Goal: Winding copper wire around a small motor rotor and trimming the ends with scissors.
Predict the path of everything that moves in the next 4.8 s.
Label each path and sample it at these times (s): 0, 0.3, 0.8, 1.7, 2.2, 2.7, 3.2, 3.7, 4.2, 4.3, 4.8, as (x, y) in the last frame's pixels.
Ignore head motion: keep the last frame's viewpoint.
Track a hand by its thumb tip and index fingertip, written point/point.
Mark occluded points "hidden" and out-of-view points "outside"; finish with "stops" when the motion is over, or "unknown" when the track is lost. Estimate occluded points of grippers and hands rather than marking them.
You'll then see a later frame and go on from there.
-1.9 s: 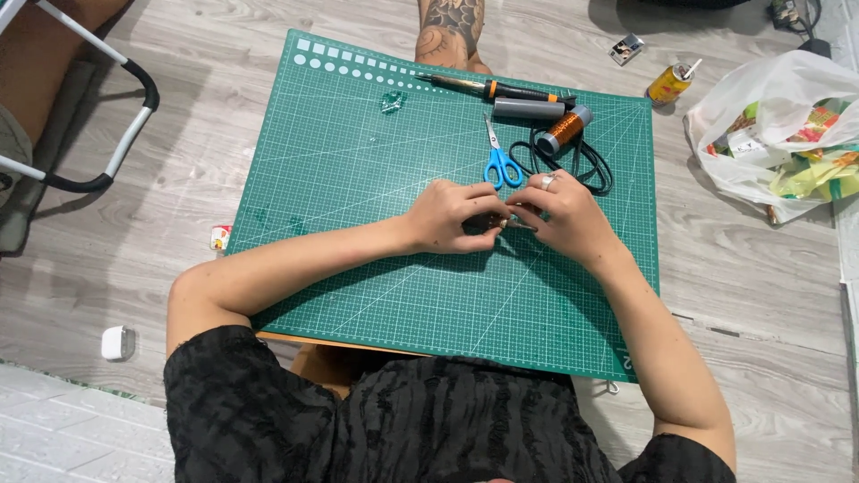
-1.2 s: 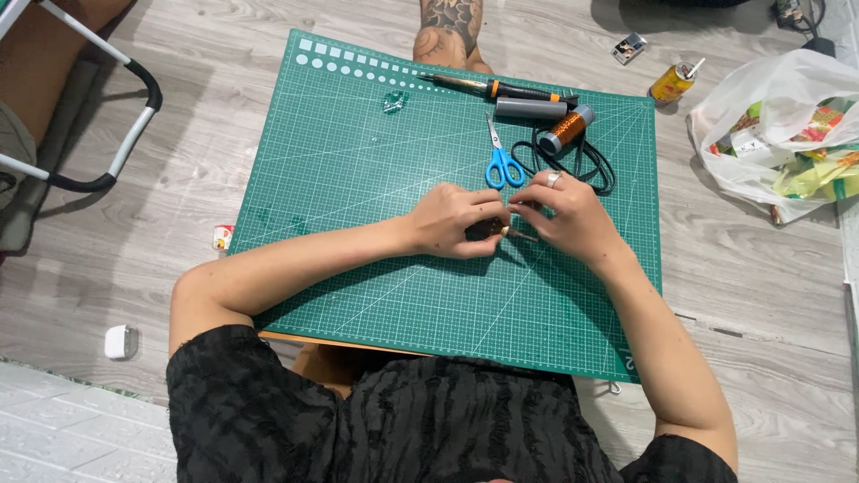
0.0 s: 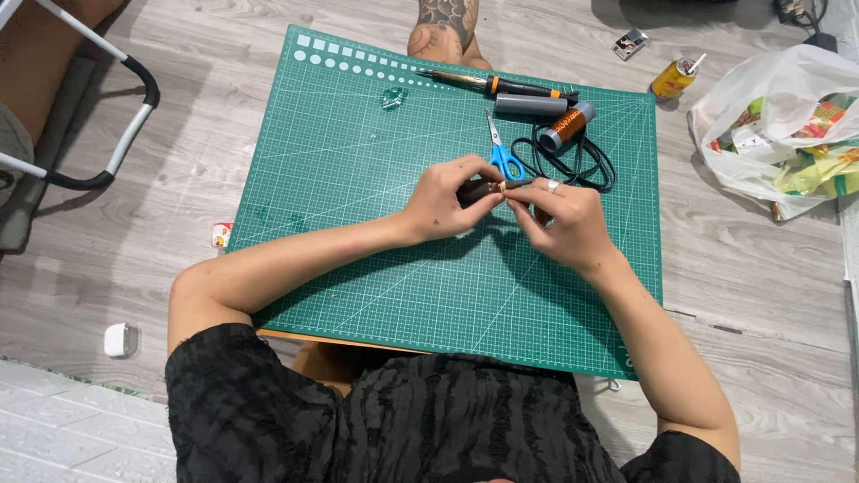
small motor rotor with copper windings: (489, 189) (489, 185) (491, 212) (492, 216) (491, 207) (489, 192) stops
left hand: (500, 195)/(503, 182) (502, 189)/(504, 179) (502, 216)/(503, 209) (499, 224)/(506, 200) (501, 210)/(502, 197) (499, 196)/(497, 185) (493, 185)/(496, 178) (495, 186)/(499, 178) (496, 190)/(495, 185) stops

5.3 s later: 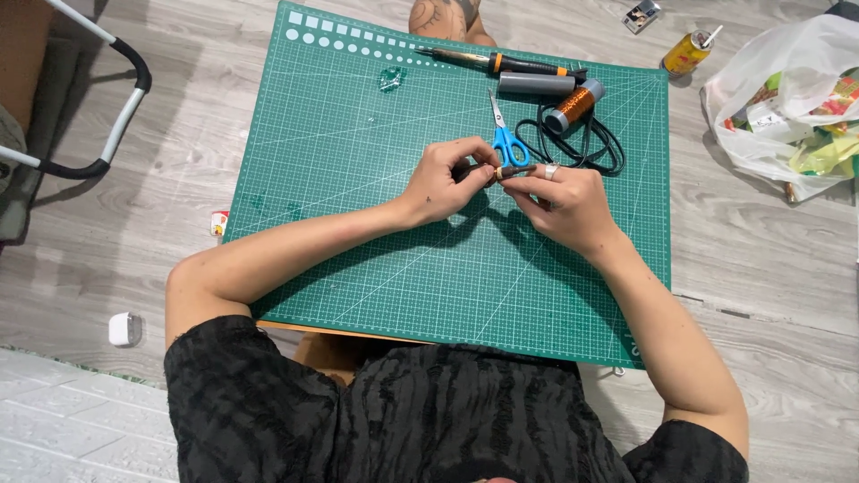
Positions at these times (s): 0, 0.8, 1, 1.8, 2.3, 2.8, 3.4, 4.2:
small motor rotor with copper windings: (489, 173) (486, 170) (488, 172) (489, 172) (490, 180) (488, 175) (488, 190) (488, 195)
left hand: (489, 166)/(497, 170) (489, 166)/(496, 165) (487, 168)/(496, 167) (494, 174)/(499, 168) (498, 180)/(498, 175) (494, 176)/(492, 169) (494, 193)/(492, 185) (494, 187)/(492, 188)
right hand: (512, 184)/(506, 187) (518, 178)/(512, 183) (515, 178)/(509, 184) (508, 186)/(506, 176) (501, 185)/(506, 181) (495, 184)/(501, 181) (497, 202)/(502, 191) (502, 198)/(501, 190)

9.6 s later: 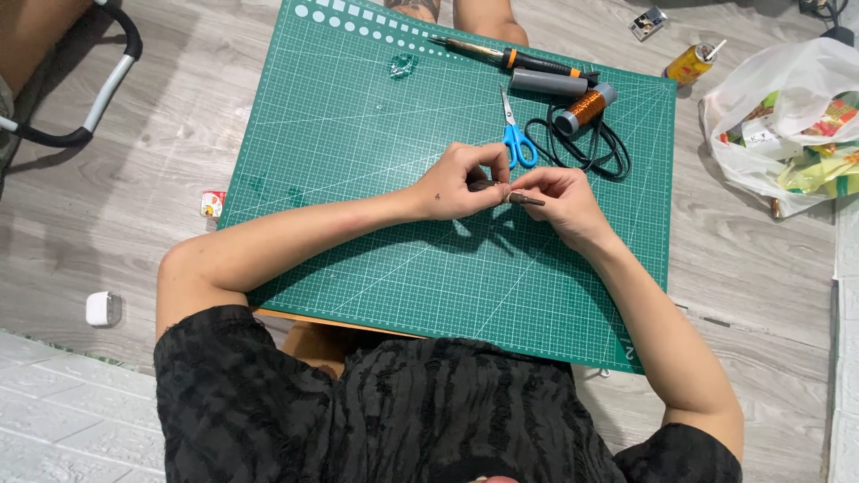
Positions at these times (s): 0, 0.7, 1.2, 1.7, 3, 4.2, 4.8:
small motor rotor with copper windings: (502, 193) (502, 192) (502, 191) (502, 192) (502, 193) (502, 171) (503, 170)
left hand: (507, 186)/(502, 187) (507, 183)/(502, 183) (507, 185)/(501, 185) (508, 184)/(501, 186) (506, 184)/(502, 186) (498, 156)/(495, 161) (508, 169)/(502, 163)

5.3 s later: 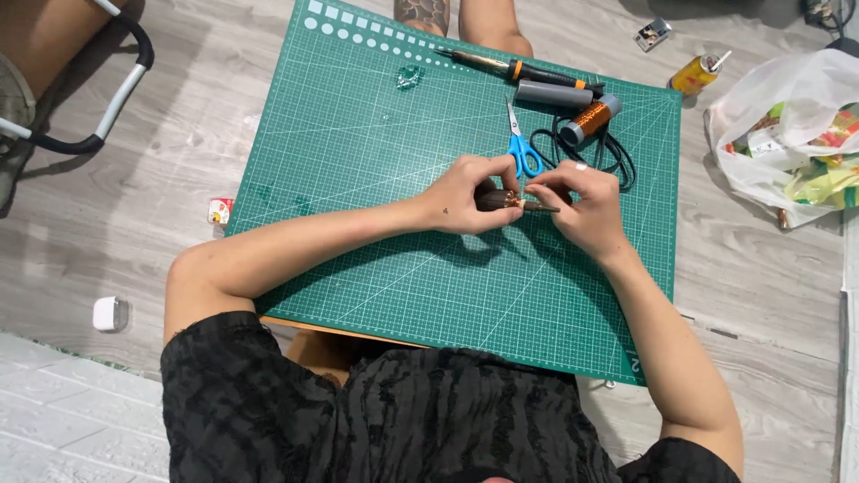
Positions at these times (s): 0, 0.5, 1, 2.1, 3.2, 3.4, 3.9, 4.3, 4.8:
small motor rotor with copper windings: (510, 201) (512, 211) (513, 212) (513, 209) (514, 211) (514, 212) (512, 188) (509, 168) (516, 200)
left hand: (518, 210)/(513, 195) (521, 219)/(522, 198) (521, 218)/(522, 206) (524, 218)/(523, 207) (523, 220)/(526, 206) (523, 220)/(524, 208) (523, 194)/(527, 186) (521, 171)/(521, 160) (528, 205)/(528, 197)
right hand: (528, 185)/(531, 184) (538, 187)/(550, 188) (536, 191)/(555, 191) (538, 187)/(556, 189) (542, 187)/(559, 190) (541, 190)/(558, 191) (542, 188)/(560, 195) (536, 191)/(530, 194) (534, 196)/(529, 195)

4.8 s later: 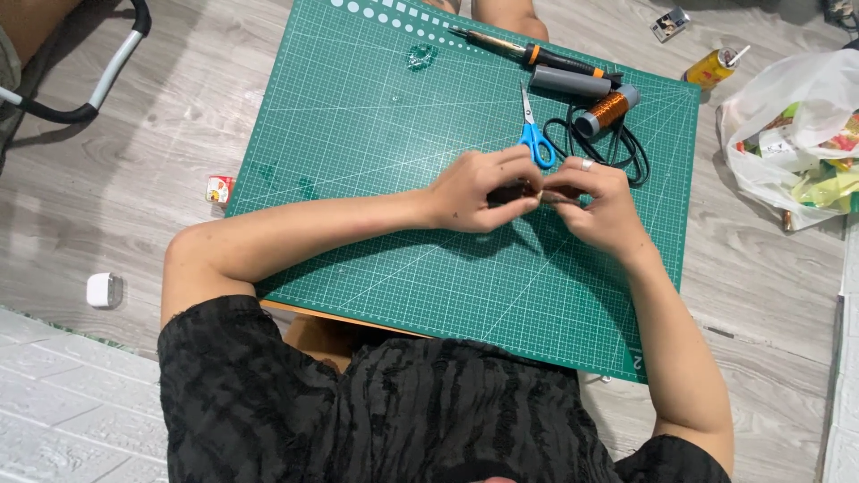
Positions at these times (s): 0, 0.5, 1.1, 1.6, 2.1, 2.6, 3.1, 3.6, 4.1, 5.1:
small motor rotor with copper windings: (523, 192) (522, 204) (521, 209) (522, 212) (519, 213) (517, 209) (517, 165) (521, 202) (519, 216) (520, 216)
left hand: (536, 199)/(538, 190) (536, 212)/(539, 201) (530, 218)/(535, 192) (529, 219)/(540, 192) (530, 226)/(536, 210) (530, 215)/(535, 205) (530, 168)/(535, 166) (535, 207)/(535, 200) (531, 222)/(531, 214) (531, 226)/(534, 211)
right hand: (542, 188)/(537, 188) (544, 189)/(545, 187) (549, 185)/(564, 186) (544, 194)/(568, 197) (545, 201)/(582, 209) (546, 196)/(585, 209) (549, 192)/(552, 201) (546, 186)/(541, 186) (540, 189)/(546, 185) (537, 194)/(544, 192)

